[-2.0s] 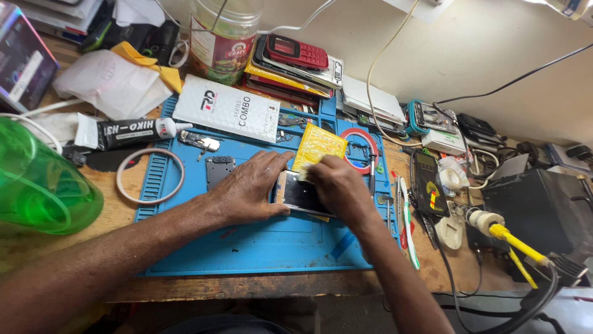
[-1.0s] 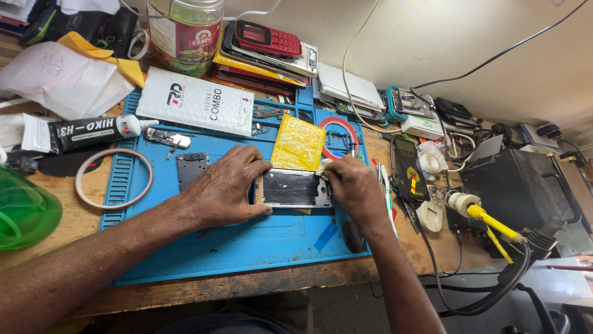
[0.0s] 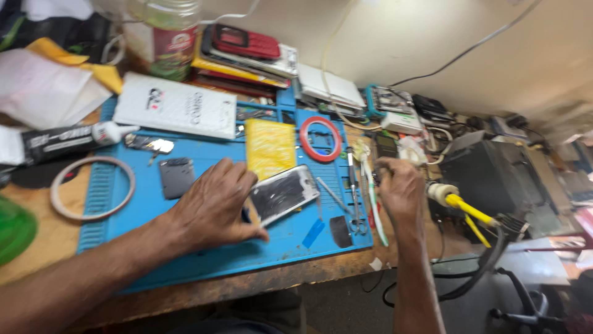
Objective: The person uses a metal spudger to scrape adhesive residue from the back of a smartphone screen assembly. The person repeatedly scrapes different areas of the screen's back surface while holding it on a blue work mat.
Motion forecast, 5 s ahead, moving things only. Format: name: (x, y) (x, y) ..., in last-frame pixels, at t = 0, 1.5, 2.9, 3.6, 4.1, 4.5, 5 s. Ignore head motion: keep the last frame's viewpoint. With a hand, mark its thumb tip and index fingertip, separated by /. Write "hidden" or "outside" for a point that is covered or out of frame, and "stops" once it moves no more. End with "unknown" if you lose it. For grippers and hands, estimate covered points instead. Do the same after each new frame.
thin metal spudger: (332, 194) (345, 196) (318, 202) (319, 197) (319, 196) (318, 200) (314, 210)
left hand: (265, 243)/(248, 188) (272, 220)/(263, 194) (268, 216)/(272, 197) (267, 216)/(271, 199) stops
right hand: (382, 172)/(379, 161) (313, 194)/(311, 185) (288, 195)/(289, 190) (288, 193)/(291, 188) (289, 189)/(291, 185) (288, 191)/(290, 188) (285, 197)/(288, 193)

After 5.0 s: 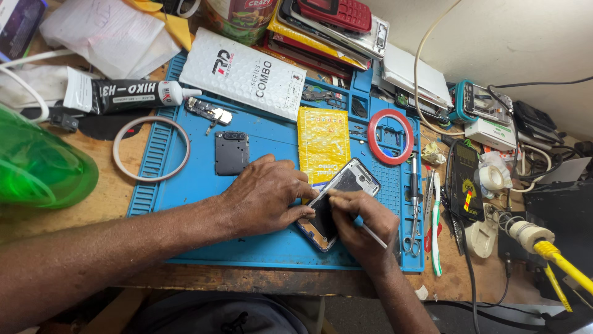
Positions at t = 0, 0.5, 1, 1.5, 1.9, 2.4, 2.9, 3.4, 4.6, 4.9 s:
thin metal spudger: (361, 225) (366, 217) (361, 228) (354, 234) (353, 236) (355, 235) (354, 235) (360, 229) (370, 211) (372, 213)
left hand: (311, 222)/(314, 204) (310, 222)/(314, 204) (311, 221)/(307, 207) (310, 221)/(306, 206) (310, 220)/(308, 206) (310, 220)/(306, 204) (312, 221)/(307, 205) (312, 220)/(308, 204) (321, 257)/(323, 190) (314, 253)/(325, 187)
right hand: (333, 203)/(338, 201) (332, 207)/(335, 202) (329, 208)/(336, 208) (326, 212)/(335, 213) (328, 213)/(336, 213) (329, 213)/(336, 214) (332, 209)/(338, 210) (334, 209)/(339, 208) (347, 192)/(351, 187) (350, 190)/(355, 186)

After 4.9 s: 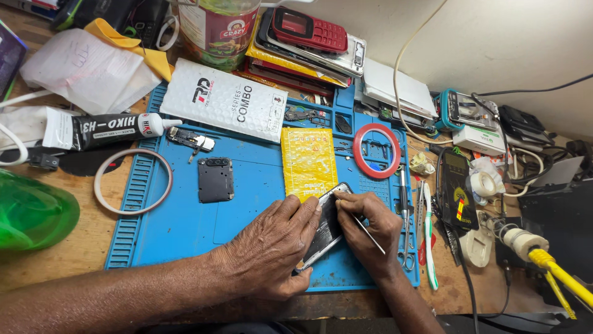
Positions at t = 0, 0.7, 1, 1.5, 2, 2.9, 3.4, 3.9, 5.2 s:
thin metal spudger: (362, 228) (364, 227) (361, 229) (360, 226) (359, 226) (361, 227) (364, 222) (365, 218) (374, 190)
left hand: (305, 275)/(311, 206) (304, 274)/(307, 207) (304, 275)/(306, 208) (305, 273)/(303, 213) (303, 274)/(301, 215) (295, 272)/(309, 207) (293, 273)/(307, 208) (293, 274)/(305, 211) (293, 274)/(302, 215)
right hand: (339, 206)/(343, 202) (335, 206)/(340, 204) (335, 206)/(340, 204) (334, 205)/(339, 203) (335, 204)/(340, 202) (333, 208)/(338, 206) (337, 203)/(342, 203) (342, 199)/(347, 198) (343, 187)/(346, 186)

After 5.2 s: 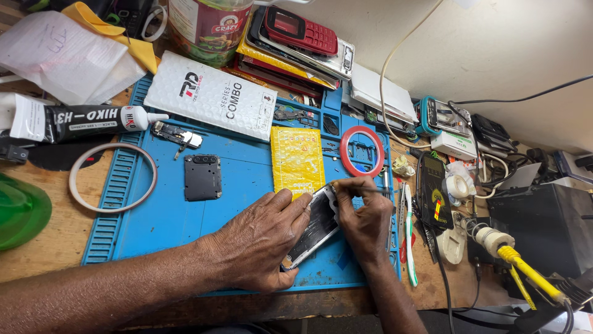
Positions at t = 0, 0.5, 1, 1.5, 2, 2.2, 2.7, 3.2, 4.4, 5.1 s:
thin metal spudger: (364, 189) (366, 191) (366, 197) (366, 195) (367, 194) (361, 196) (366, 196) (344, 216) (326, 223) (317, 228)
left hand: (286, 271)/(295, 213) (288, 271)/(297, 211) (288, 272)/(293, 219) (288, 273)/(292, 219) (286, 270)/(291, 222) (289, 271)/(292, 221) (293, 281)/(288, 215) (295, 278)/(265, 225) (287, 271)/(262, 223) (285, 264)/(261, 218)
right hand: (334, 187)/(337, 185) (338, 186)/(339, 184) (342, 190)/(342, 186) (345, 192)/(344, 188) (345, 192)/(346, 189) (336, 190)/(336, 186) (335, 191)/(339, 189) (311, 210)/(312, 202) (292, 216)/(293, 210) (285, 222)/(286, 215)

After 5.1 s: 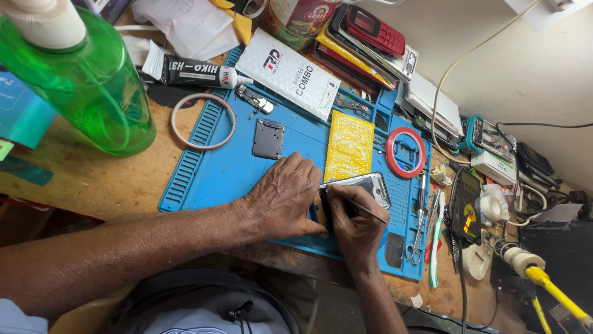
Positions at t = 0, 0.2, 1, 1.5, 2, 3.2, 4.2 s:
smartphone screen assembly: (352, 199) (351, 199) (352, 199) (354, 200) (353, 213) (350, 204) (348, 201)
thin metal spudger: (358, 206) (355, 209) (358, 206) (373, 204) (406, 232) (380, 194) (376, 191)
left hand: (321, 233)/(308, 186) (319, 233)/(307, 186) (318, 235)/(305, 187) (319, 230)/(304, 189) (318, 221)/(349, 187) (334, 215)/(348, 198) (335, 210)/(343, 198)
right hand: (329, 195)/(331, 188) (328, 194)/(328, 188) (329, 194)/(330, 187) (340, 192)/(342, 186) (376, 217)/(377, 207) (353, 180)/(355, 167) (350, 176)/(351, 166)

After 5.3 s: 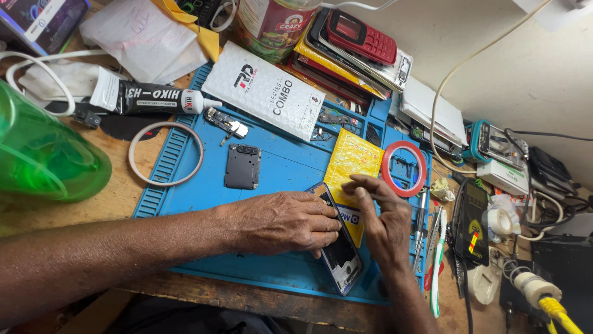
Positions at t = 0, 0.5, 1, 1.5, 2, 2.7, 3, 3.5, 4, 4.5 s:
left hand: (314, 255)/(328, 234) (317, 213)/(320, 201) (308, 246)/(316, 198) (304, 245)/(311, 199) (302, 251)/(324, 192) (300, 257)/(331, 201) (304, 257)/(330, 201) stops
right hand: (359, 188)/(352, 181) (362, 196)/(363, 192) (333, 195)/(343, 203) (329, 190)/(340, 196) (376, 182)/(373, 192) (347, 226)/(350, 220) (347, 220)/(353, 225) (350, 218)/(357, 221) (349, 225)/(352, 223) (346, 217)/(355, 215)

